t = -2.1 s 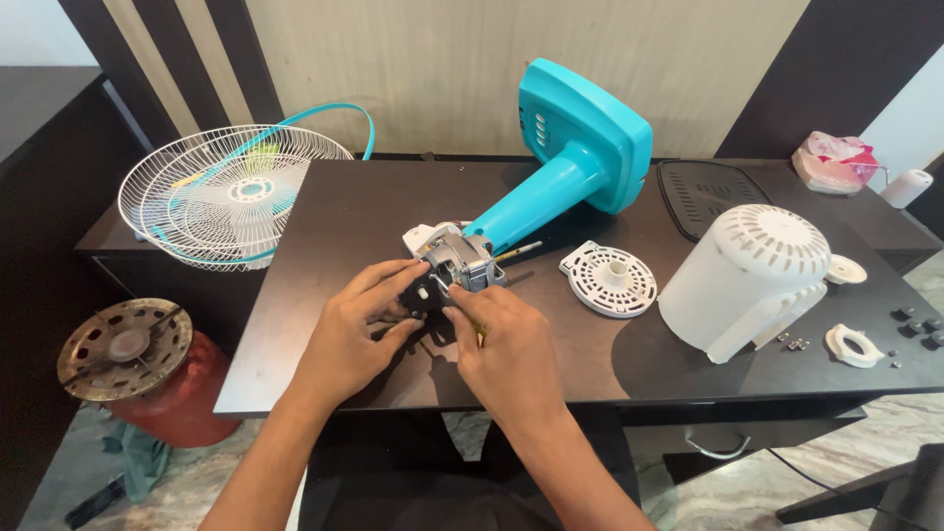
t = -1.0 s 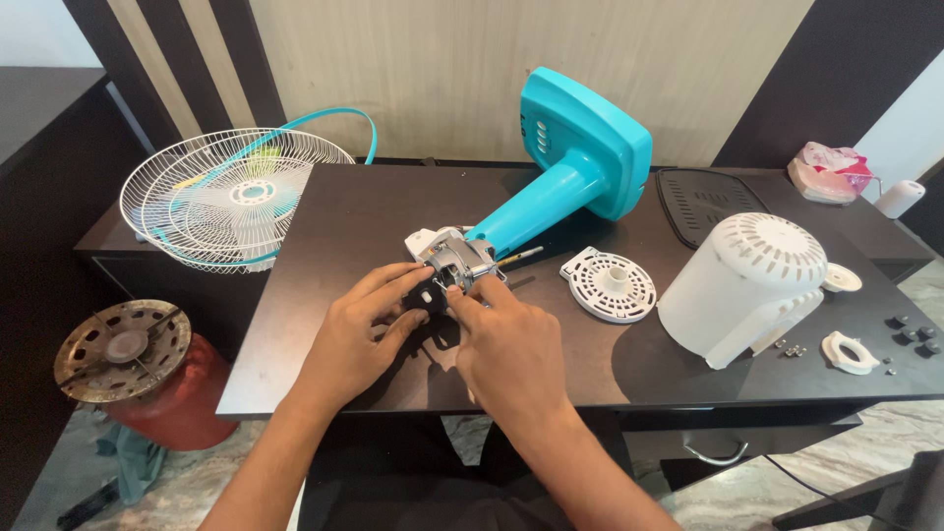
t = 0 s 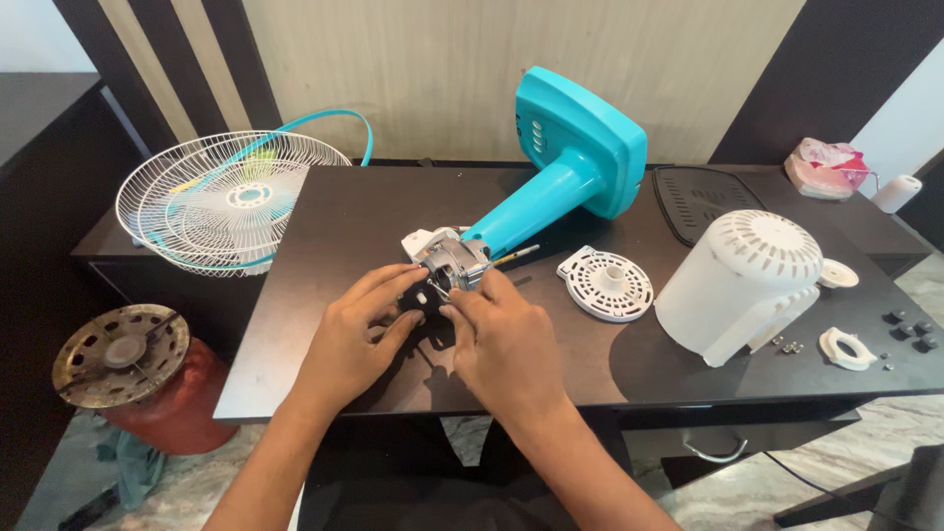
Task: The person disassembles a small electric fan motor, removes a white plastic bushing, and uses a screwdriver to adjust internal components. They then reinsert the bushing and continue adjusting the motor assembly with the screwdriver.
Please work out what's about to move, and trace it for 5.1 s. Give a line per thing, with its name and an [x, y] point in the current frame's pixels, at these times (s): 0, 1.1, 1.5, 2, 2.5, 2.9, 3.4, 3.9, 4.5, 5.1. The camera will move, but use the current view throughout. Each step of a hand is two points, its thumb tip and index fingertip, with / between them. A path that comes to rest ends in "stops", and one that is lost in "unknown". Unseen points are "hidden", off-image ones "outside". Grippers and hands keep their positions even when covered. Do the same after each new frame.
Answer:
yellow-handled screwdriver: [447, 302] [465, 304] [480, 287] [493, 280] [547, 305] [574, 270] [524, 241] [545, 246] [553, 233] [547, 233]
teal fan stand with motor: [524, 209] [525, 210] [521, 184] [556, 157] [556, 157] [556, 157] [556, 157] [556, 157] [556, 157] [549, 131]
left hand: [419, 320]/[427, 270] [417, 318]/[426, 270] [403, 303]/[402, 246] [369, 235]/[376, 197] [390, 211]/[398, 184] [434, 166]/[436, 161] [433, 178]/[436, 176] [428, 161]/[432, 171] [446, 150]/[444, 171] [461, 164]/[458, 191]
right hand: [446, 310]/[450, 298] [448, 298]/[454, 316] [462, 279]/[460, 293] [488, 278]/[481, 286] [545, 305]/[533, 321] [577, 262]/[564, 300] [524, 233]/[519, 271] [545, 239]/[539, 275] [553, 226]/[546, 265] [547, 225]/[541, 265]

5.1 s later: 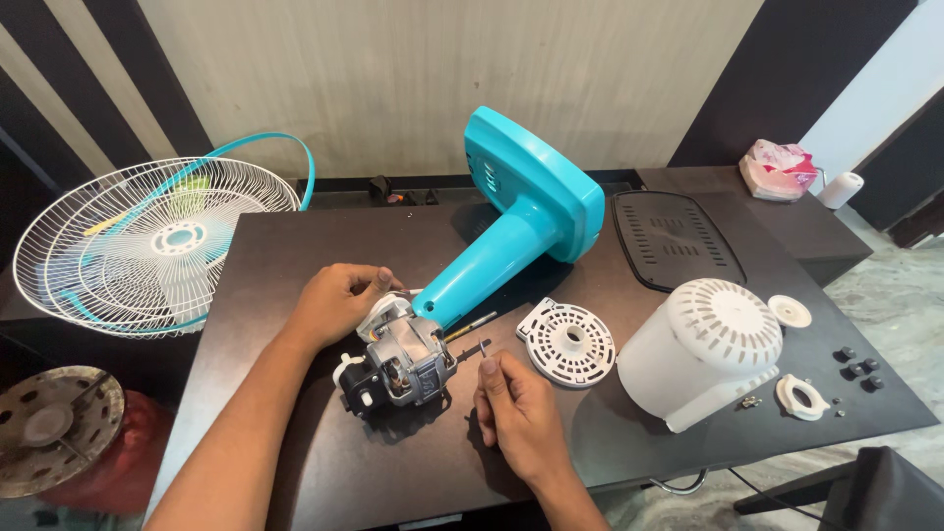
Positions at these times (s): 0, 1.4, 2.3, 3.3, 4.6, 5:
yellow-handled screwdriver: [488, 366] [507, 376] [512, 386] [510, 393] [784, 454] [765, 403]
left hand: [395, 272]/[398, 289] [397, 280]/[407, 280] [394, 288]/[394, 287] [356, 303]/[364, 306] [429, 420]/[396, 343] [430, 433]/[401, 350]
right hand: [487, 361]/[484, 400] [505, 352]/[494, 340] [514, 354]/[492, 350] [510, 360]/[487, 361] [701, 385]/[809, 401] [668, 393]/[800, 340]

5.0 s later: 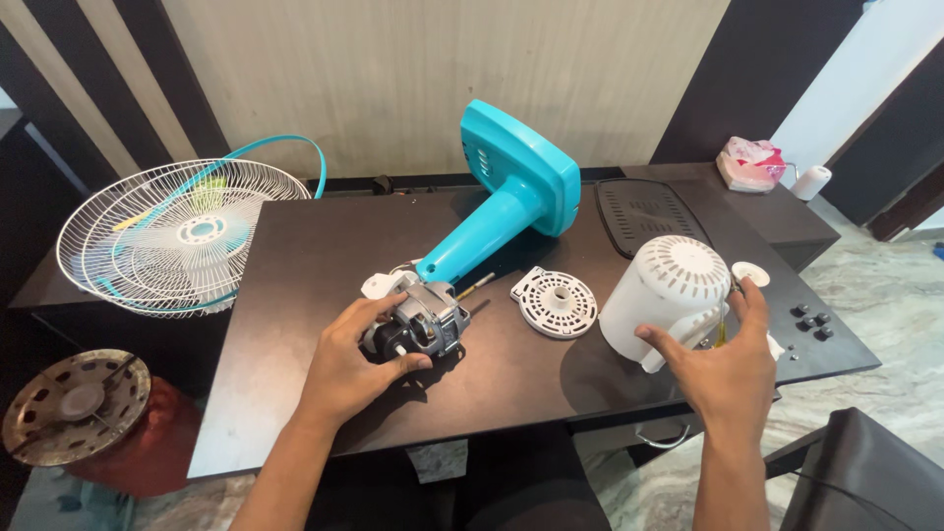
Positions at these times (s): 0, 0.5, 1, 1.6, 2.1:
yellow-handled screwdriver: [721, 336] [702, 378] hidden hidden [633, 325]
white plastic motor housing: [665, 301] [645, 293] [330, 359] [299, 342] [301, 341]
left hand: [431, 368]/[403, 298] [421, 359]/[393, 296] [221, 414]/[298, 330] [239, 391]/[250, 321] [246, 390]/[249, 322]
right hand: [639, 333]/[749, 282] [607, 345]/[703, 293] [353, 410]/[304, 390] [650, 287]/[642, 303] [626, 285]/[636, 310]

